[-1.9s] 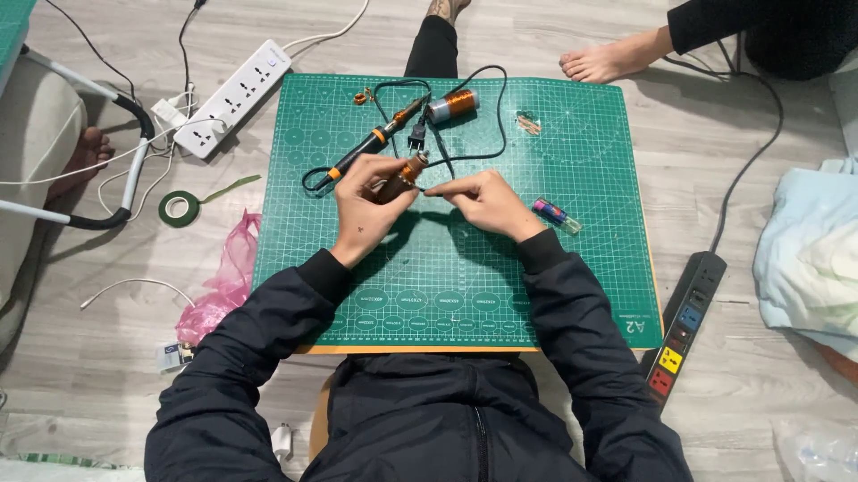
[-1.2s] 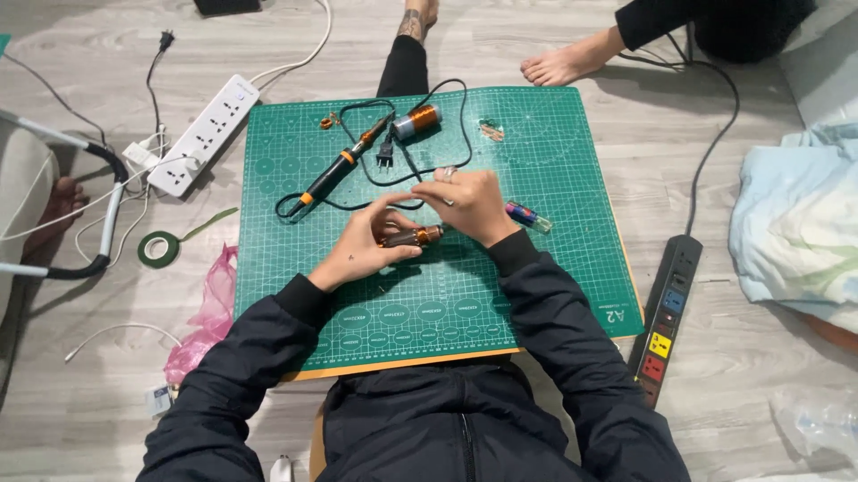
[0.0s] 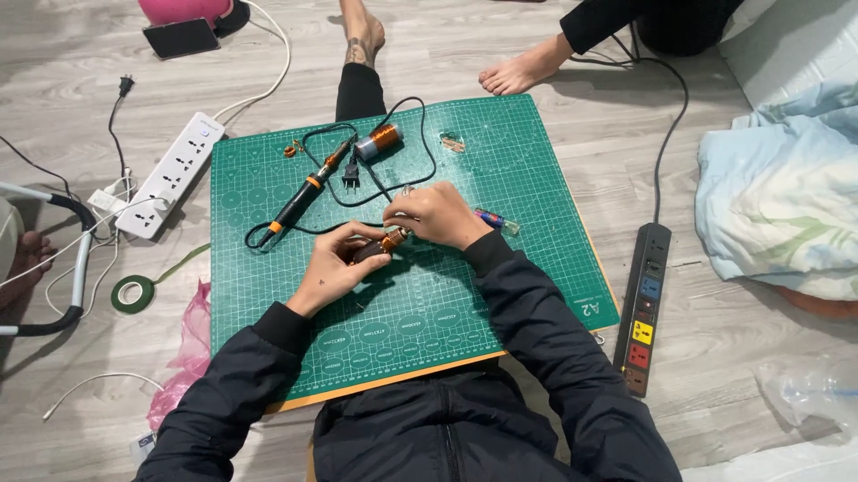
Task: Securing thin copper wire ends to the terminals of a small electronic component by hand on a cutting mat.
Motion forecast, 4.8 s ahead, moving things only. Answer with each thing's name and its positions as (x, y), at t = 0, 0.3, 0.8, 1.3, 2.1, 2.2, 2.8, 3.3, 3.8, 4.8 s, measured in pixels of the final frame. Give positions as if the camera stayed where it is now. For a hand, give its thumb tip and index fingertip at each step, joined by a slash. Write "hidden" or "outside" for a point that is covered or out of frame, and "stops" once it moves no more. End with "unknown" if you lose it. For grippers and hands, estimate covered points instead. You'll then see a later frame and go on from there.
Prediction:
brown cylindrical tool wound with copper wire: (375, 248) (375, 248) (370, 250) (345, 227) (375, 258) (372, 254) (356, 226) (378, 260) (347, 226) (362, 242)
left hand: (384, 257)/(379, 235) (386, 263)/(369, 216) (384, 260)/(378, 234) (358, 227)/(348, 209) (387, 273)/(382, 223) (387, 265)/(383, 228) (368, 232)/(355, 208) (387, 272)/(375, 213) (362, 229)/(349, 211) (381, 246)/(370, 225)
right hand: (385, 220)/(387, 214) (386, 220)/(384, 218) (388, 224)/(376, 218) (380, 219)/(367, 218) (384, 218)/(389, 218) (378, 214)/(384, 217) (388, 221)/(373, 222) (383, 217)/(389, 219) (385, 216)/(373, 225) (376, 220)/(384, 220)

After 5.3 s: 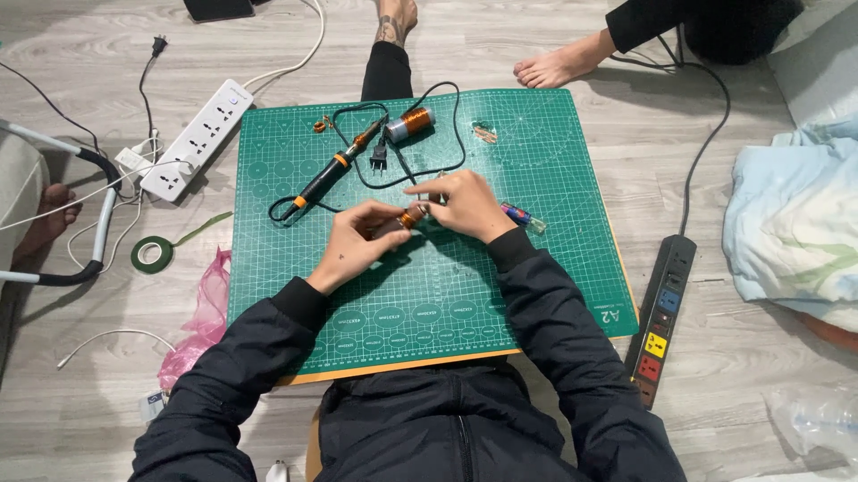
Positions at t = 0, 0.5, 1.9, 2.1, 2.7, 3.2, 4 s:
brown cylindrical tool wound with copper wire: (395, 224) (400, 237) (386, 219) (390, 228) (395, 240) (375, 216) (359, 201)
left hand: (409, 235)/(400, 208) (412, 252)/(410, 213) (382, 206)/(394, 191) (390, 218)/(400, 205) (406, 248)/(407, 230) (392, 218)/(393, 207) (373, 202)/(376, 182)
right hand: (425, 204)/(408, 193) (412, 198)/(423, 201) (411, 205)/(421, 209) (417, 207)/(424, 205) (408, 227)/(422, 221) (423, 220)/(421, 218) (410, 191)/(409, 206)

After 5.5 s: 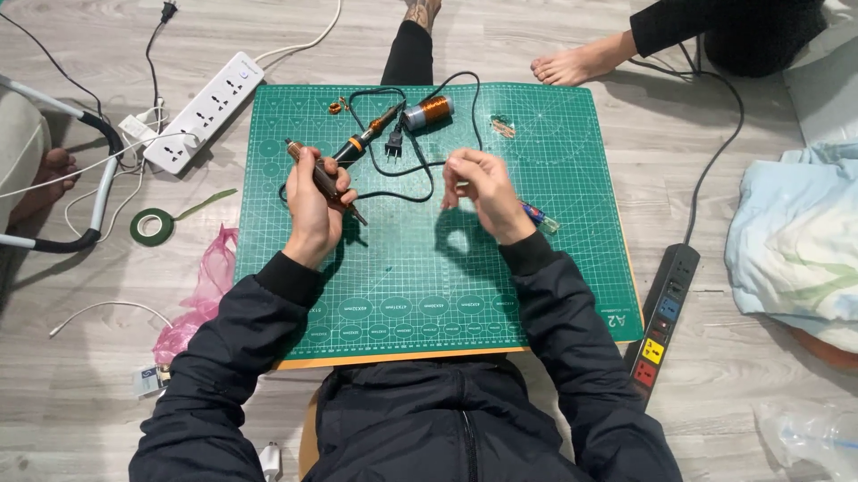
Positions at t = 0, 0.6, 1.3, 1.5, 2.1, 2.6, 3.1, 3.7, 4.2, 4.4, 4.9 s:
brown cylindrical tool wound with copper wire: (322, 179) (336, 182) (335, 194) (338, 195) (314, 179) (288, 172) (312, 179) (329, 184) (294, 172) (302, 177) (293, 162)
left hand: (301, 148)/(314, 154) (335, 154)/(345, 162) (324, 158)/(332, 166) (328, 158)/(337, 169) (289, 149)/(303, 156) (256, 143)/(272, 151) (289, 149)/(303, 157) (311, 156)/(325, 165) (268, 141)/(280, 147) (287, 140)/(299, 149) (301, 136)/(308, 143)
right hand: (453, 159)/(451, 177) (485, 139)/(488, 160) (443, 174)/(440, 171) (391, 231)/(384, 227) (386, 238)/(372, 230) (483, 171)/(486, 178) (456, 206)/(421, 143) (389, 224)/(376, 220) (468, 202)/(454, 204) (477, 179)/(478, 177) (564, 140)/(567, 129)

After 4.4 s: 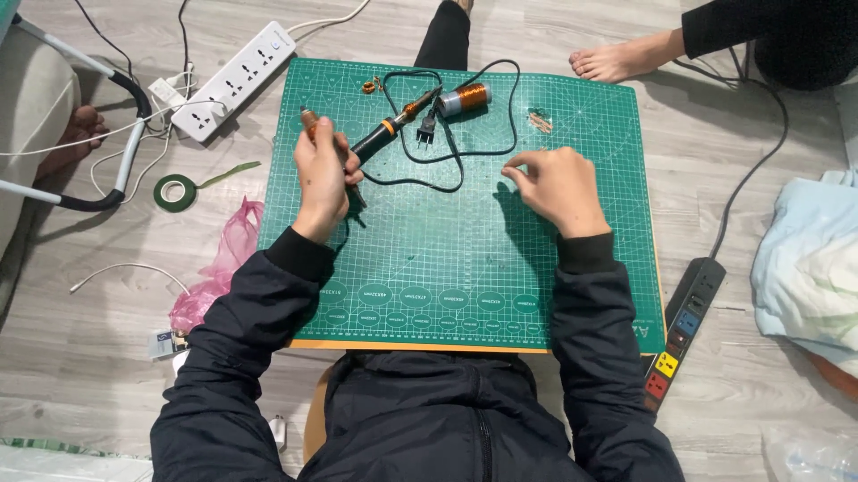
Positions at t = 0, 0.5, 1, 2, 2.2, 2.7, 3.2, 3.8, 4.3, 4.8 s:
brown cylindrical tool wound with copper wire: (331, 157) (325, 141) (359, 146) (403, 181) (405, 183) (434, 218) (426, 205) (431, 208) (428, 207) (428, 200)
left hand: (319, 118)/(330, 128) (335, 114)/(341, 122) (374, 136)/(374, 136) (420, 177)/(415, 161) (424, 176)/(420, 163) (446, 229)/(464, 205) (442, 207)/(441, 183) (445, 215)/(450, 190) (444, 211)/(450, 185) (443, 205)/(445, 177)
right hand: (510, 172)/(511, 171) (606, 138)/(610, 127) (637, 139)/(634, 148) (427, 197)/(429, 177) (437, 193)/(429, 188) (460, 191)/(454, 186) (449, 183)/(451, 186) (472, 193)/(460, 187) (451, 186)/(456, 188) (466, 190)/(460, 187)

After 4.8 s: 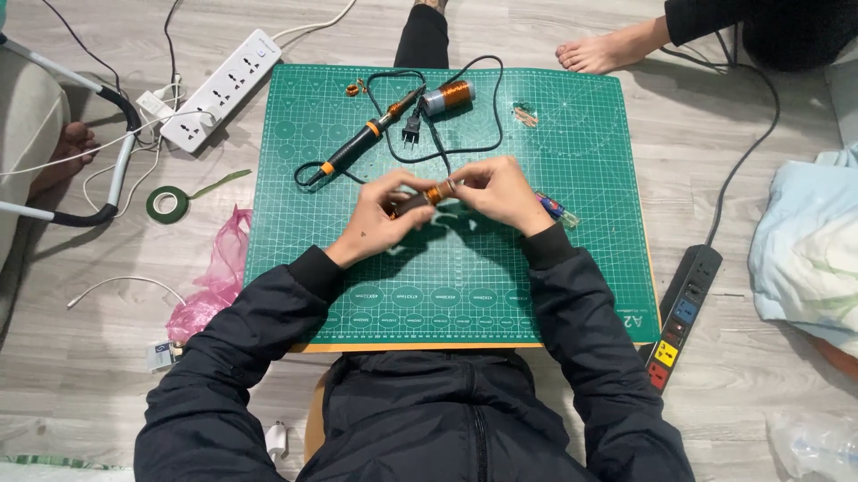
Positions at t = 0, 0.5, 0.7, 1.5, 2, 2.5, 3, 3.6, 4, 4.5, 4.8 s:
brown cylindrical tool wound with copper wire: (416, 202) (412, 204) (403, 186) (414, 207) (422, 210) (410, 202) (410, 190) (423, 226) (410, 200) (393, 173) (403, 189)
left hand: (431, 206)/(432, 179) (428, 206)/(426, 185) (416, 189)/(411, 169) (435, 211)/(433, 188) (435, 218)/(438, 194) (427, 204)/(427, 181) (414, 188)/(417, 165) (435, 237)/(438, 198) (429, 203)/(430, 182) (393, 165)/(391, 148) (404, 186)/(406, 161)

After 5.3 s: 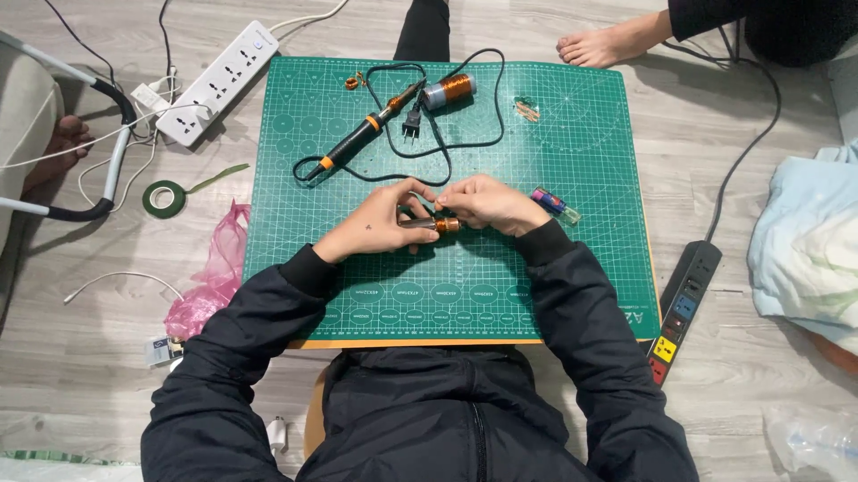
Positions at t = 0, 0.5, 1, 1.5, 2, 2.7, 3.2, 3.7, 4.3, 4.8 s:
brown cylindrical tool wound with copper wire: (421, 225) (417, 214) (388, 163) (424, 227) (425, 238) (381, 158) (418, 217) (410, 204) (401, 175) (401, 186)
left hand: (431, 239)/(431, 202) (431, 222)/(433, 202) (397, 160)/(391, 144) (438, 235)/(446, 211) (440, 251)/(448, 223) (385, 154)/(379, 138) (423, 224)/(433, 191) (423, 207)/(424, 189) (399, 165)/(406, 142) (405, 170)/(420, 167)
right hand: (443, 199)/(438, 212) (451, 199)/(443, 207) (450, 191)/(423, 183) (445, 176)/(440, 166) (452, 184)/(445, 155) (440, 179)/(425, 187) (435, 180)/(456, 183) (436, 183)/(462, 190) (437, 180)/(435, 189) (431, 175)/(446, 189)

